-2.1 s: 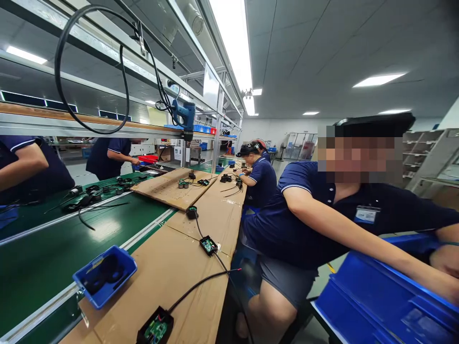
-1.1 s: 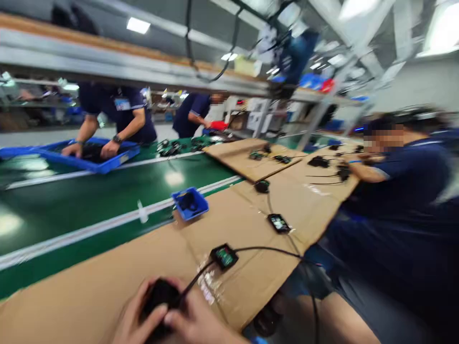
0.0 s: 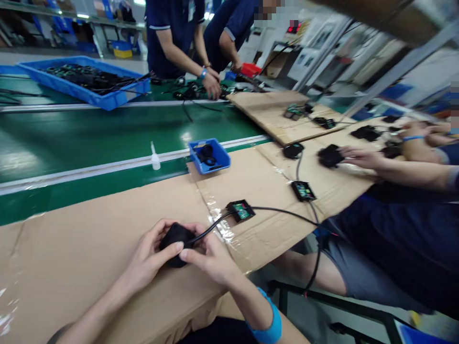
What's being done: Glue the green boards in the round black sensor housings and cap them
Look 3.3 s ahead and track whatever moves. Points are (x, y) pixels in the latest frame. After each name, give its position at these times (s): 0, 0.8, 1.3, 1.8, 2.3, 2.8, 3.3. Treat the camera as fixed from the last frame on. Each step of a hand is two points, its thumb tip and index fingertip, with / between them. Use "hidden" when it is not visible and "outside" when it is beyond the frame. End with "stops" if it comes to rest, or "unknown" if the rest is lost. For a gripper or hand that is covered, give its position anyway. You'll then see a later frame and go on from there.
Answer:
round black sensor housing with cable and circuit box: (176, 244) (180, 235) (178, 239) (181, 242) (180, 239) stops
right hand: (180, 253)/(179, 228) (171, 253)/(179, 225) (180, 250)/(182, 225) (180, 250)/(181, 226) (181, 246)/(182, 226) (178, 254)/(185, 223) (179, 250)/(180, 223)

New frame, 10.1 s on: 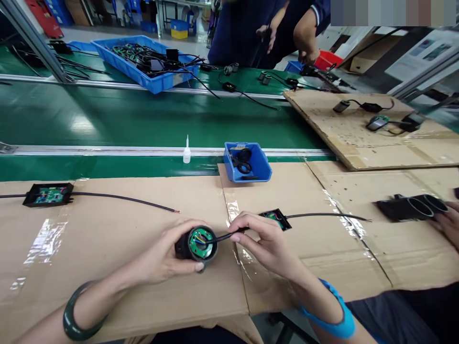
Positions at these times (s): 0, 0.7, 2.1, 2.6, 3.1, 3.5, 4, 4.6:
round black sensor housing with cable and circuit box: (199, 244) (184, 277) (187, 260) (186, 247) (183, 238) stops
small white glue bottle: (186, 153) (186, 153) (224, 231) (238, 241) (244, 254) (250, 249) (233, 263) (221, 262)
left hand: (207, 269)/(210, 233) (198, 282)/(204, 269) (192, 256)/(202, 250) (198, 242)/(195, 240) (193, 237)/(193, 233) (194, 237)/(192, 232) (196, 239)/(195, 232) (197, 241)/(196, 232)
right hand: (231, 233)/(231, 234) (195, 195)/(193, 184) (225, 229)/(209, 228) (243, 239)/(220, 230) (254, 257)/(243, 242) (258, 247)/(245, 237) (225, 264)/(225, 250) (217, 261)/(216, 251)

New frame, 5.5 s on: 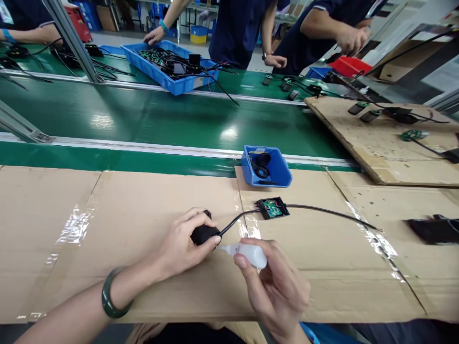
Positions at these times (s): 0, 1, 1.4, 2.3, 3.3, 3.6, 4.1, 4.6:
round black sensor housing with cable and circuit box: (205, 233) (206, 234) (206, 234) (217, 249) (218, 247) (212, 234) (205, 227) (209, 232)
small white glue bottle: (249, 254) (248, 255) (256, 257) (258, 260) (275, 264) (266, 179) (205, 152) (206, 150)
left hand: (217, 237)/(215, 229) (218, 237)/(216, 228) (217, 234)/(215, 226) (226, 267)/(222, 243) (225, 282)/(221, 240) (224, 254)/(217, 224) (204, 239)/(211, 210) (213, 245)/(214, 222)
right hand: (240, 254)/(241, 245) (240, 254)/(241, 248) (245, 255)/(250, 245) (249, 258)/(253, 247) (266, 263)/(267, 249) (255, 180)/(263, 173) (200, 153)/(202, 150) (229, 223)/(229, 228)

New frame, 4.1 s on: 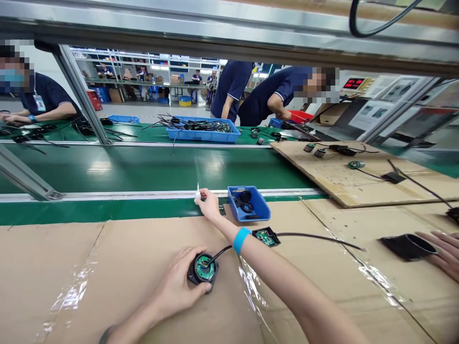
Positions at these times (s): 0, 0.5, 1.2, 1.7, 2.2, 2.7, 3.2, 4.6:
round black sensor housing with cable and circuit box: (204, 269) (207, 275) (211, 274) (212, 272) (209, 275) (212, 275) (214, 272) (215, 278)
round black cap: hidden hidden hidden hidden (179, 246) (203, 263) (212, 269) (214, 278)
left hand: (204, 283)/(208, 251) (213, 289)/(211, 263) (234, 201)/(236, 203) (243, 201)/(243, 192) (182, 254)/(185, 230) (201, 271)/(208, 256) (213, 281)/(220, 276) (210, 289)/(224, 287)
right hand: (194, 196)/(195, 193) (224, 262)/(225, 267) (226, 266)/(222, 267) (230, 268)/(222, 264) (229, 266)/(223, 269) (224, 268)/(217, 273) (226, 272)/(219, 279) (226, 287)/(215, 263)

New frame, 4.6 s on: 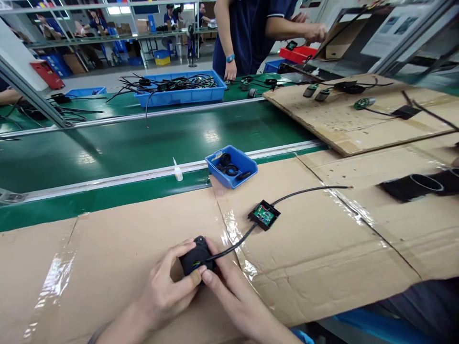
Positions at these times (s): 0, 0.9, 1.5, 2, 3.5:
round black sensor housing with cable and circuit box: (196, 259) (206, 275) (205, 272) stops
round black cap: (194, 259) (206, 276) (205, 273) (204, 278) (203, 274)
left hand: (192, 270)/(204, 269) (206, 262)/(216, 249) (207, 259)/(218, 253) (208, 258)/(219, 253) (209, 267)/(214, 247)
right hand: (205, 269)/(198, 241) (210, 273)/(199, 247) (205, 270)/(197, 252) (204, 272)/(198, 269) (199, 288)/(194, 263)

